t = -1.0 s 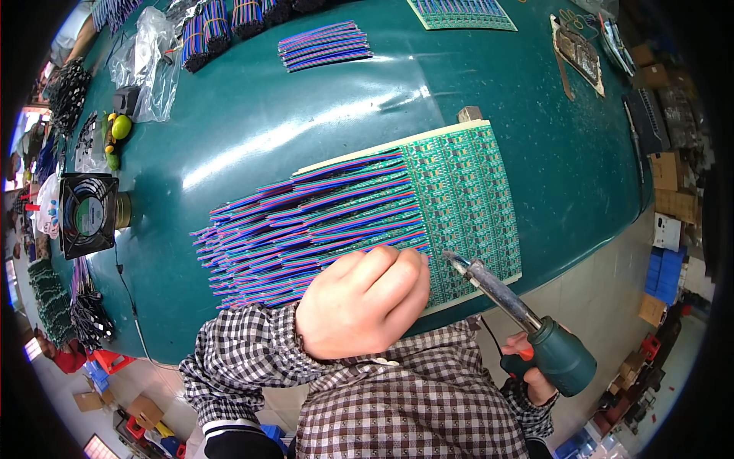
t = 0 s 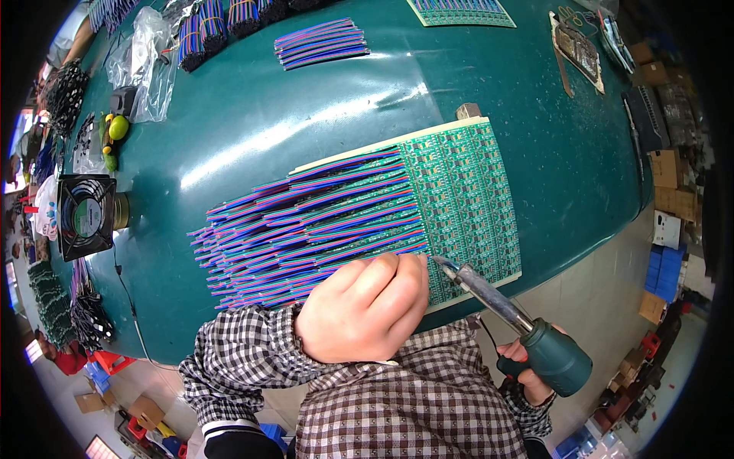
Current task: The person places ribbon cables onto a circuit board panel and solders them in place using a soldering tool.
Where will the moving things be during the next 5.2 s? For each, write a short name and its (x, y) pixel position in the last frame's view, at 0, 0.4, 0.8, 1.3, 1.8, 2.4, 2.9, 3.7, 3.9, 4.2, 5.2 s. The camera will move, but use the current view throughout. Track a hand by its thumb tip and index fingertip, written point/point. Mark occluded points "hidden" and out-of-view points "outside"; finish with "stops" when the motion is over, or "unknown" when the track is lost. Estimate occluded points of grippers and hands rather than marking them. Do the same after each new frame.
green soldering gun: (537, 336) (538, 335) (550, 330) (607, 239) (595, 205) (593, 205) (603, 259) (568, 319) (561, 326) (547, 335) (539, 337)
left hand: (397, 288)/(420, 263) (399, 288)/(420, 263) (399, 286)/(419, 264) (356, 295)/(394, 259) (343, 95)/(334, 89) (330, 89)/(323, 84) (403, 298)/(425, 265) (406, 295)/(426, 270) stops
right hand: (512, 380)/(521, 335) (510, 382)/(529, 326) (530, 377)/(530, 330) (617, 259)/(588, 235) (604, 222)/(579, 207) (602, 215)/(576, 199) (612, 287)/(581, 257) (559, 368)/(540, 326) (553, 372)/(539, 327) (523, 383)/(530, 332) (518, 380)/(520, 339)

